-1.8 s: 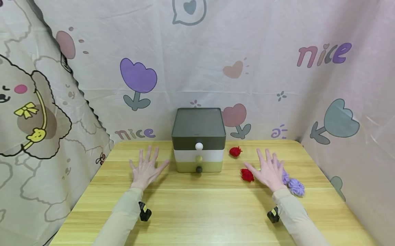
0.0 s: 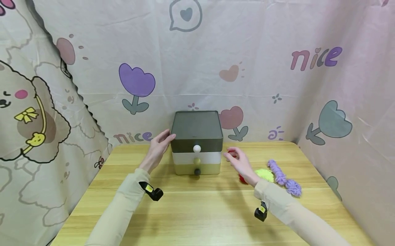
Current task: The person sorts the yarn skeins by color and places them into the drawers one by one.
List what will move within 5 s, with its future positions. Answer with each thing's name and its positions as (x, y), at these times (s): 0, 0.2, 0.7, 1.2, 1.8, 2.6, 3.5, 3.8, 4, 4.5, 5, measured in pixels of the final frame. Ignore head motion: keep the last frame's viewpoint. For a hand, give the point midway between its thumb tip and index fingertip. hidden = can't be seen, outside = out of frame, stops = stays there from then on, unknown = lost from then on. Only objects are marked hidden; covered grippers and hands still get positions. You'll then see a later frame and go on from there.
dark gray drawer with white knob: (197, 146) (197, 146) (197, 146) (197, 146) (197, 146) (197, 146) (197, 149) (197, 151) (197, 153) (197, 157) (197, 159)
right hand: (222, 153) (216, 153) (201, 153) (196, 151) (193, 151) (192, 150) (192, 153) (192, 157) (192, 159) (192, 165) (193, 168)

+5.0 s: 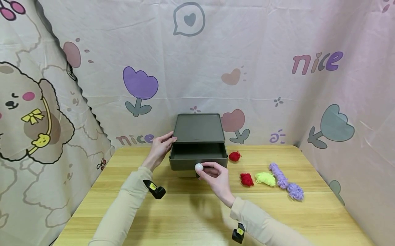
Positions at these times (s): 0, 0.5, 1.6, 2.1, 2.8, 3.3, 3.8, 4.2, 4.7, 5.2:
right hand: (195, 170) (195, 170) (235, 175) (260, 174) (265, 174) (264, 178) stops

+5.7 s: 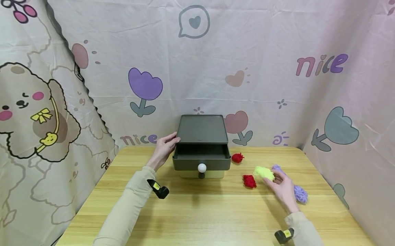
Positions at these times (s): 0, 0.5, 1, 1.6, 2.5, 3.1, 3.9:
yellow yarn skein: (264, 173) (257, 163) (248, 153) (230, 146) (212, 147) (215, 156) (215, 156)
right hand: (266, 176) (259, 166) (250, 155) (231, 148) (212, 148) (214, 147) (224, 151)

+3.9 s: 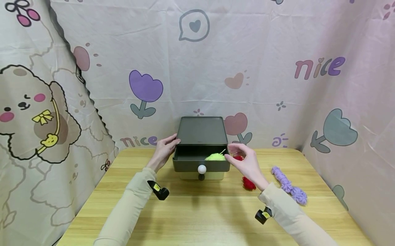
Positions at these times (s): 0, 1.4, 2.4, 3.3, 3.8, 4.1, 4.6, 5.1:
dark gray drawer with white knob: (202, 163) (202, 163) (202, 163) (201, 162) (201, 161) (201, 160) (201, 157) (201, 154)
right hand: (223, 152) (207, 172) (198, 172) unknown

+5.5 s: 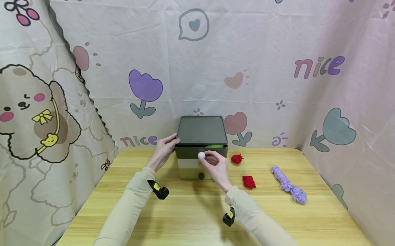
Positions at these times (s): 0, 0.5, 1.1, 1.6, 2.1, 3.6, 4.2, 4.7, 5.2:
white drawer with yellow knob: (200, 163) (200, 163) (200, 163) (200, 163) (200, 163) (201, 162) (201, 164) (201, 168) (201, 172)
right hand: (198, 158) (198, 156) (198, 154) (198, 155) (200, 161) (197, 168) (197, 170) (196, 175) (196, 181)

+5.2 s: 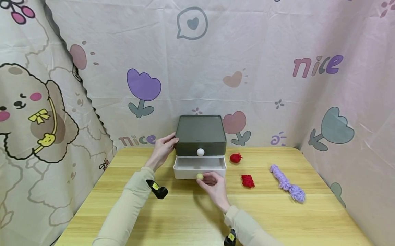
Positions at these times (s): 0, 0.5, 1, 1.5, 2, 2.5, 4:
right hand: (195, 181) (196, 186) (195, 190) (196, 190) (210, 187) (239, 178) (245, 180)

